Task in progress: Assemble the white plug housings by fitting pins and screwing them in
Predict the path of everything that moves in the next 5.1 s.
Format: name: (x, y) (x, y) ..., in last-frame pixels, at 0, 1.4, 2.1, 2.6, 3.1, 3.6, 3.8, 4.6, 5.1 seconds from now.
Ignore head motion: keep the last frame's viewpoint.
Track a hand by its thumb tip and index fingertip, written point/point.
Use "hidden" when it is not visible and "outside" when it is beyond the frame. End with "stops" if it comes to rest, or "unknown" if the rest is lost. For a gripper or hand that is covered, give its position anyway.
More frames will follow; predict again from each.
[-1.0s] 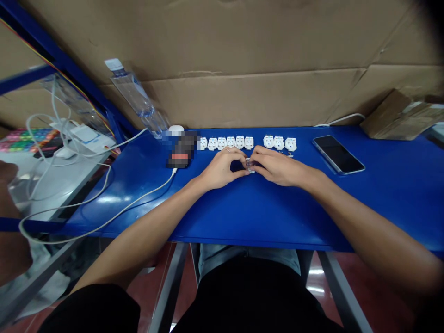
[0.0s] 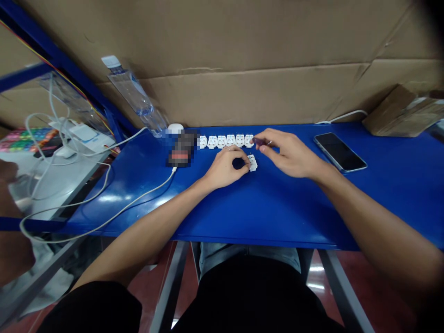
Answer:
right hand: (259, 148)/(252, 148) (254, 152)/(250, 132) (257, 149)/(257, 139) (255, 151)/(260, 142) (255, 152)/(260, 142) (259, 145)/(252, 132) (260, 148)/(249, 138) (259, 149)/(250, 134) (259, 148)/(256, 135)

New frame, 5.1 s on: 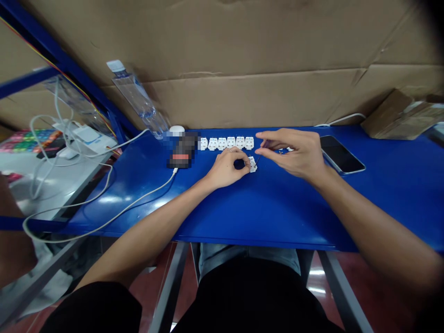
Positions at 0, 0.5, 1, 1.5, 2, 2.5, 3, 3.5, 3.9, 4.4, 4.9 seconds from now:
right hand: (259, 150)/(256, 137) (260, 149)/(248, 139) (259, 149)/(253, 144) (256, 151)/(257, 143) (258, 151)/(252, 144) (259, 149)/(248, 142) (258, 151)/(247, 139) (252, 152)/(253, 143) (255, 153)/(259, 150) (256, 153)/(254, 149) (258, 152)/(249, 146)

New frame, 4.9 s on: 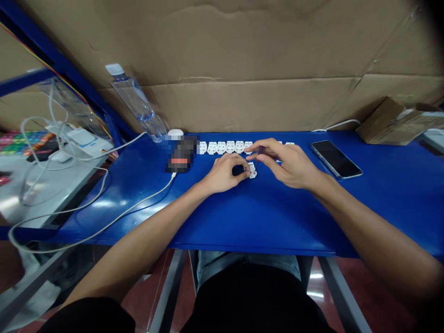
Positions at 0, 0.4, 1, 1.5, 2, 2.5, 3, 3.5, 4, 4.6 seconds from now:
small screwdriver with clear purple handle: (261, 152) (263, 154) (262, 152) (310, 125) hidden hidden hidden hidden hidden hidden
smartphone in clear case: (336, 159) (336, 159) (336, 159) (336, 159) (333, 158) (337, 152) (336, 149) (334, 148) stops
right hand: (258, 157)/(250, 151) (253, 159)/(264, 156) (256, 157)/(259, 155) (298, 134)/(291, 128) (325, 159)/(343, 150) (322, 163)/(351, 149) (322, 164)/(351, 146) (323, 163)/(350, 144) (322, 164)/(350, 144) (321, 163)/(348, 148)

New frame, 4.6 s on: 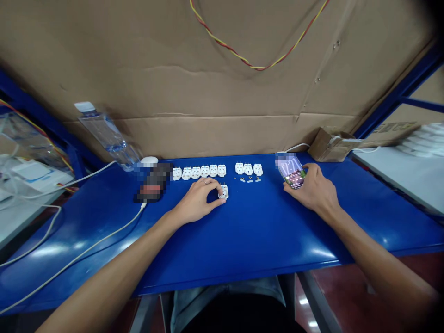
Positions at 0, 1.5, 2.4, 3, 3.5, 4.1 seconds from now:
right hand: (284, 181)/(303, 167) (291, 172)/(299, 162) (290, 172)/(298, 163) (291, 174)/(299, 163) (292, 170)/(300, 173) (300, 161)/(297, 159)

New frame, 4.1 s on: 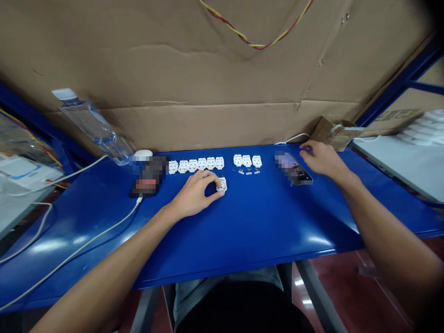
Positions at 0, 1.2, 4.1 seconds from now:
right hand: (300, 151)/(297, 149) (238, 173)/(232, 175) (275, 155)/(286, 152)

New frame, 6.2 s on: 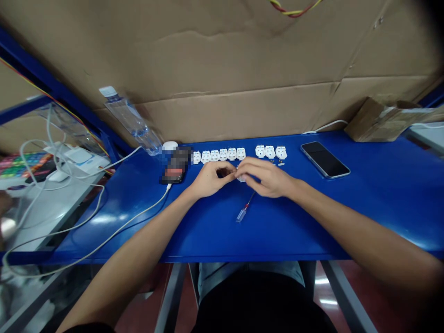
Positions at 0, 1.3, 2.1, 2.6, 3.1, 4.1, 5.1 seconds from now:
small screwdriver with clear purple handle: (243, 211) (252, 150) (249, 153) (247, 154) (245, 157) stops
right hand: (244, 176)/(237, 181) (251, 157)/(245, 141) (248, 160)/(243, 141) (248, 162)/(240, 145) (247, 164)/(237, 149) (243, 167)/(233, 152) (244, 162)/(235, 151)

